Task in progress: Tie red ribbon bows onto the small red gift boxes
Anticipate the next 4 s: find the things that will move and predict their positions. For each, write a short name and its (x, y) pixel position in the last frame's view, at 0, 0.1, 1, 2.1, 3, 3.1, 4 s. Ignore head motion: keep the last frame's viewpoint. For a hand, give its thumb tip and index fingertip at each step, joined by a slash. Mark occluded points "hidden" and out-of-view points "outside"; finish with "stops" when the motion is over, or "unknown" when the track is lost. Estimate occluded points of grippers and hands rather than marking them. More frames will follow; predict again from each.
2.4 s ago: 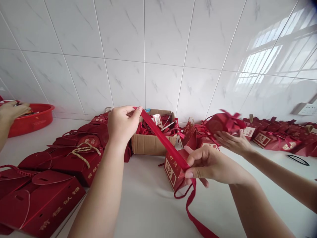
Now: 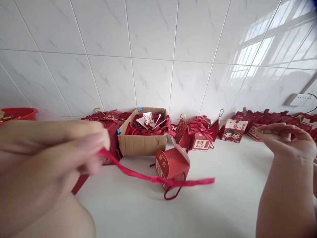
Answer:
red satin ribbon: hidden (150, 184) (192, 154) (230, 184) (228, 184) stops
small red gift box with cord handle: (172, 169) (172, 169) (172, 169) (174, 174) (163, 178) stops
right hand: (284, 122)/(300, 134) (278, 115)/(289, 122) (199, 160)/(197, 174) (194, 142)/(212, 146) (187, 147)/(199, 155) (187, 148)/(200, 155) (185, 152)/(200, 159)

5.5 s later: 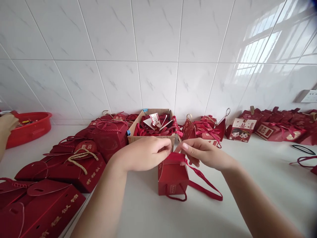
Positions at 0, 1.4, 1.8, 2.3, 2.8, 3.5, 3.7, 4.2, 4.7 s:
red satin ribbon: (201, 175) (188, 180) (188, 180) (188, 180) (189, 182) (160, 158) (158, 157) (158, 157) (155, 158)
small red gift box with cord handle: (173, 177) (166, 180) (166, 180) (166, 180) (166, 180) (167, 180) stops
left hand: (171, 152)/(163, 159) (155, 162)/(146, 165) (157, 164)/(146, 165) (156, 164)/(145, 162) (153, 152)/(151, 154) (135, 111)/(138, 115) (129, 108)/(128, 111) (141, 124)/(145, 118) (140, 123)/(144, 111)
right hand: (181, 149)/(185, 163) (170, 155)/(171, 162) (169, 158)/(170, 165) (168, 157)/(171, 165) (166, 159)/(165, 166) (189, 183)/(193, 177) (186, 179)/(191, 181) (195, 151)/(207, 160) (212, 129)/(212, 130)

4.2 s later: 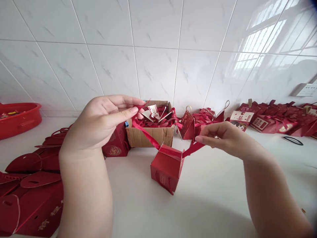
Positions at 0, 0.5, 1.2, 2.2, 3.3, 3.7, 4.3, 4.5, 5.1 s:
red satin ribbon: (158, 146) (155, 146) (166, 160) (165, 161) (173, 163) (173, 162) (171, 165) stops
small red gift box with cord handle: (167, 169) (169, 170) (172, 174) (172, 177) stops
left hand: (140, 111)/(145, 105) (139, 109)/(143, 95) (153, 109)/(152, 87) (155, 104)/(158, 94) (160, 102)/(159, 90) (162, 104)/(161, 89) (163, 110)/(164, 95) (171, 116)/(160, 97) (175, 117)/(161, 97)
right hand: (196, 140)/(207, 149) (215, 118)/(215, 119) (216, 114)/(213, 119) (206, 107)/(203, 116) (210, 101)/(203, 115) (210, 102)/(207, 118) (206, 101)/(198, 113) (192, 107)/(188, 111) (181, 116)/(179, 121)

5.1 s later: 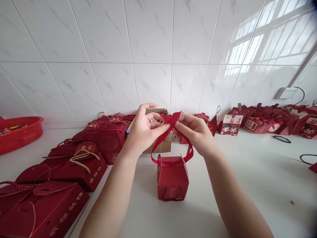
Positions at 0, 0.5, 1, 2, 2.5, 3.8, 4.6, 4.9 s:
red satin ribbon: (170, 163) (170, 163) (169, 136) (175, 139) (172, 167) stops
small red gift box with cord handle: (172, 179) (172, 179) (172, 179) (172, 179) (172, 179) (175, 186) stops
left hand: (171, 124)/(159, 108) (171, 125)/(161, 107) (167, 135)/(168, 119) (159, 139)/(164, 125) (132, 178)/(133, 188) (168, 175)/(162, 159) (163, 169)/(154, 181) (167, 174)/(165, 172)
right hand: (175, 123)/(174, 127) (176, 123)/(172, 125) (181, 135)/(173, 139) (199, 143)/(194, 141) (223, 185)/(223, 190) (177, 182)/(171, 159) (181, 161)/(191, 173) (181, 166)/(192, 175)

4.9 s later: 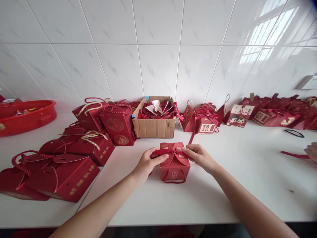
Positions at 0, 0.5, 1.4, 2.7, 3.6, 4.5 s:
red satin ribbon: (174, 151) (173, 153) (172, 153) (183, 148) stops
left hand: (168, 154)/(166, 154) (170, 156)/(167, 157) (163, 150)/(149, 158) (171, 155)/(175, 148) (174, 146)/(169, 145) (170, 154)/(159, 161)
right hand: (182, 148)/(192, 158) (181, 148)/(193, 158) (184, 153)/(194, 157) (188, 148)/(184, 147) (185, 148)/(182, 151) (186, 148)/(181, 154)

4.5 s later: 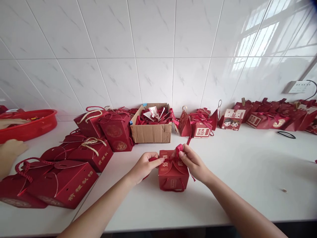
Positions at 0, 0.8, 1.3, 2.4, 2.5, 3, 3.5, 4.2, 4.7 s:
red satin ribbon: (176, 153) (175, 157) (174, 156) (171, 153) (171, 153) (171, 153) (172, 154) (171, 156) (169, 153)
left hand: (166, 158)/(155, 164) (169, 161)/(167, 164) (170, 160)/(164, 165) (171, 152)/(164, 145) (172, 154)/(164, 144) (173, 154)/(169, 150) (174, 155)/(170, 150) (173, 154)/(167, 151) (167, 149)/(164, 146)

